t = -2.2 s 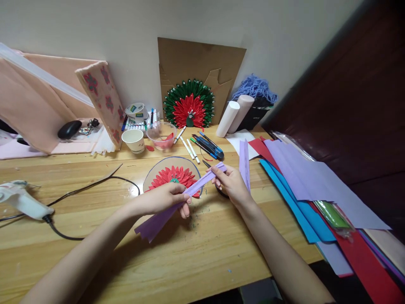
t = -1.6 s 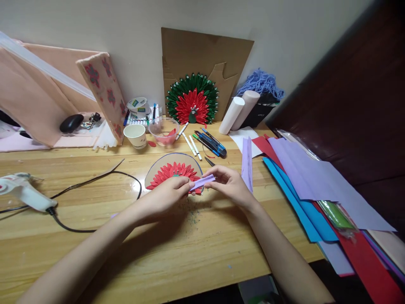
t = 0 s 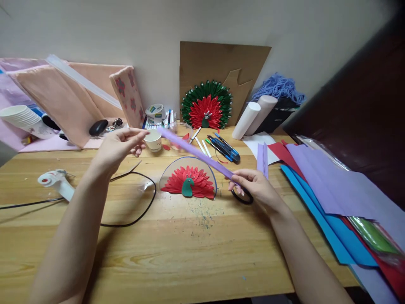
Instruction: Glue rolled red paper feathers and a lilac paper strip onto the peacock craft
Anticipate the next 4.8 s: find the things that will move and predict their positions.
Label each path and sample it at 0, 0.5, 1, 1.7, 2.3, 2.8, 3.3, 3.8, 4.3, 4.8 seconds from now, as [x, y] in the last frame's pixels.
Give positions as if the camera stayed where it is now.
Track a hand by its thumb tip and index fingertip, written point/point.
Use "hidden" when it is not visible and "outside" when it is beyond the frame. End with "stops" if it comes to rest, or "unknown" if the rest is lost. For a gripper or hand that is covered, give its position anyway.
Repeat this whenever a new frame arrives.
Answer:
long creased lilac paper strip: [196, 153] [194, 136] [200, 144] [217, 138] [209, 141] [209, 141] [215, 147] [212, 147] [212, 151] [201, 145]
black-handled scissors: [239, 193] [239, 193] [239, 193] [239, 193] [239, 193] [239, 193] [239, 193] [239, 193] [239, 193] [235, 182]
left hand: [152, 140]/[153, 142] [219, 165]/[212, 172] [219, 168]/[216, 174] [224, 165]/[221, 175] [221, 167]/[223, 170] [220, 171]/[221, 171] [217, 172]/[213, 176] [214, 163]/[214, 168] [223, 168]/[220, 167] [217, 164]/[214, 164]
right hand: [229, 177]/[227, 183] [215, 179]/[215, 185] [217, 178]/[214, 182] [220, 180]/[222, 176] [219, 177]/[219, 175] [220, 179]/[219, 172] [222, 183]/[219, 166] [226, 171]/[227, 172] [222, 175]/[223, 175] [231, 175]/[230, 176]

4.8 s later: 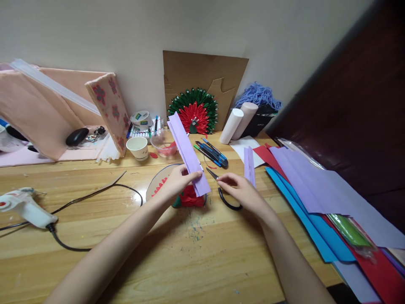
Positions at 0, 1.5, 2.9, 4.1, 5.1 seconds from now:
long creased lilac paper strip: [187, 154] [172, 143] [174, 147] [179, 144] [184, 141]
black-handled scissors: [223, 189] [206, 199] [204, 203] stops
left hand: [204, 173]/[202, 172] [192, 158]/[188, 156] [188, 156]/[186, 157] [188, 157]/[188, 158] [190, 160]/[189, 159]
right hand: [219, 183]/[219, 183] [227, 193]/[195, 208] [219, 206]/[198, 212] [212, 207]/[199, 212] [212, 207]/[199, 213]

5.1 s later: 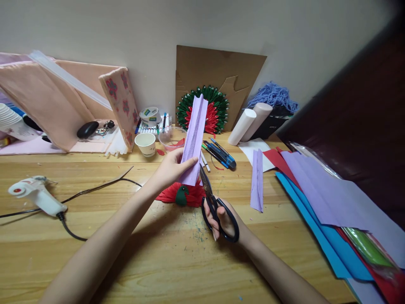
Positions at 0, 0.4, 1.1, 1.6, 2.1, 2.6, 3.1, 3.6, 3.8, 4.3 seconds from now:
long creased lilac paper strip: [194, 139] [199, 142] [201, 152] [213, 154] [212, 157] [218, 170] [223, 172] [220, 173] [219, 176] [214, 175]
black-handled scissors: [213, 203] [213, 205] [216, 201] [223, 196] [216, 202] stops
left hand: [199, 159]/[198, 158] [200, 161]/[198, 161] [193, 147]/[194, 161] [227, 174]/[220, 171] [206, 158]/[206, 155] [206, 160]/[205, 163] [209, 161]/[209, 161] [206, 161]/[208, 161] [204, 160]/[205, 162] [203, 157]/[199, 163]
right hand: [221, 210]/[205, 213] [226, 213]/[202, 215] [224, 208]/[208, 211] [225, 202]/[214, 204] [216, 212]/[207, 210] [234, 211]/[204, 212] [247, 205]/[208, 213] [239, 209]/[210, 214] [238, 212]/[210, 216] [234, 213]/[209, 215]

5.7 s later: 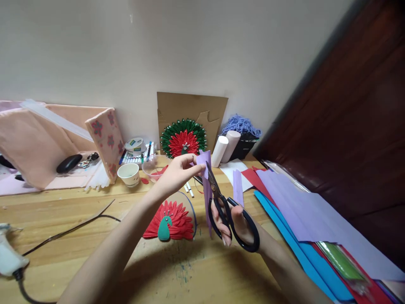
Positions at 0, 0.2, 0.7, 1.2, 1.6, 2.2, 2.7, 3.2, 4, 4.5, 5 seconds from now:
long creased lilac paper strip: [208, 192] [223, 190] [257, 189] [241, 185] [233, 188] [204, 229] stops
black-handled scissors: [221, 203] [237, 200] [263, 200] [252, 191] [237, 178] [216, 193] [232, 199] [226, 208] stops
small lilac paper piece: hidden hidden hidden hidden [217, 147] [182, 163] [176, 180] stops
left hand: [207, 167]/[204, 171] [223, 159]/[221, 165] [249, 160]/[246, 167] [242, 162]/[240, 166] [223, 148]/[218, 154] [187, 163]/[183, 151] [180, 182]/[180, 172] [176, 181]/[177, 170] [175, 184]/[177, 177] stops
right hand: [238, 209]/[214, 218] [258, 211]/[229, 216] [292, 208]/[251, 214] [270, 191]/[239, 203] [227, 174]/[226, 186] [218, 195]/[223, 194] [232, 193]/[237, 194] [179, 181]/[177, 177] stops

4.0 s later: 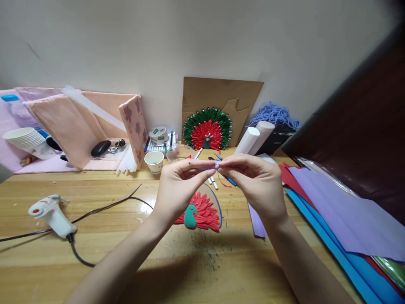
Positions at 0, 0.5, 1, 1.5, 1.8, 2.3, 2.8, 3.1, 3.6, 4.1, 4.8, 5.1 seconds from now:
left hand: [217, 171]/[218, 164] [219, 172]/[219, 163] [220, 173]/[220, 164] [215, 171]/[220, 165] [215, 171]/[218, 166] [219, 173]/[216, 167] [214, 173]/[214, 164] [211, 172]/[213, 163] [205, 170]/[213, 163] [207, 169]/[213, 166] [210, 172]/[215, 161] [211, 172]/[220, 166]
right hand: [222, 169]/[221, 165] [222, 169]/[222, 164] [223, 171]/[223, 165] [222, 170]/[221, 167] [223, 172]/[221, 168] [224, 173]/[223, 169] [226, 173]/[221, 168] [226, 172]/[221, 167] [224, 169]/[218, 167] [225, 170]/[220, 167] [225, 171]/[230, 162] [223, 173]/[224, 161]

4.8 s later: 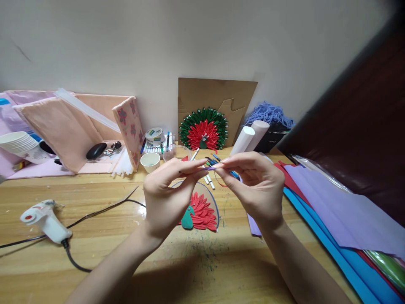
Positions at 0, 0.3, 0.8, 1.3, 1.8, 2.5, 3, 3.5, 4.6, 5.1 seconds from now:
small lilac paper piece: [211, 169] [211, 168] [212, 171] [212, 172] [212, 173] [209, 173] [203, 166] [209, 176] [218, 173] [214, 174]
left hand: [203, 174]/[207, 162] [204, 174]/[212, 168] [208, 176]/[211, 172] [206, 177]/[205, 175] [206, 180]/[211, 173] [195, 180]/[199, 178] [187, 173]/[191, 170] [201, 181]/[206, 180] [211, 177]/[210, 181] [213, 176]/[210, 187]
right hand: [218, 172]/[222, 163] [216, 174]/[216, 163] [219, 174]/[221, 172] [223, 174]/[215, 171] [219, 176]/[214, 175] [222, 175]/[221, 172] [228, 170]/[227, 172] [217, 179]/[215, 176] [215, 176]/[213, 170] [215, 170]/[216, 168]

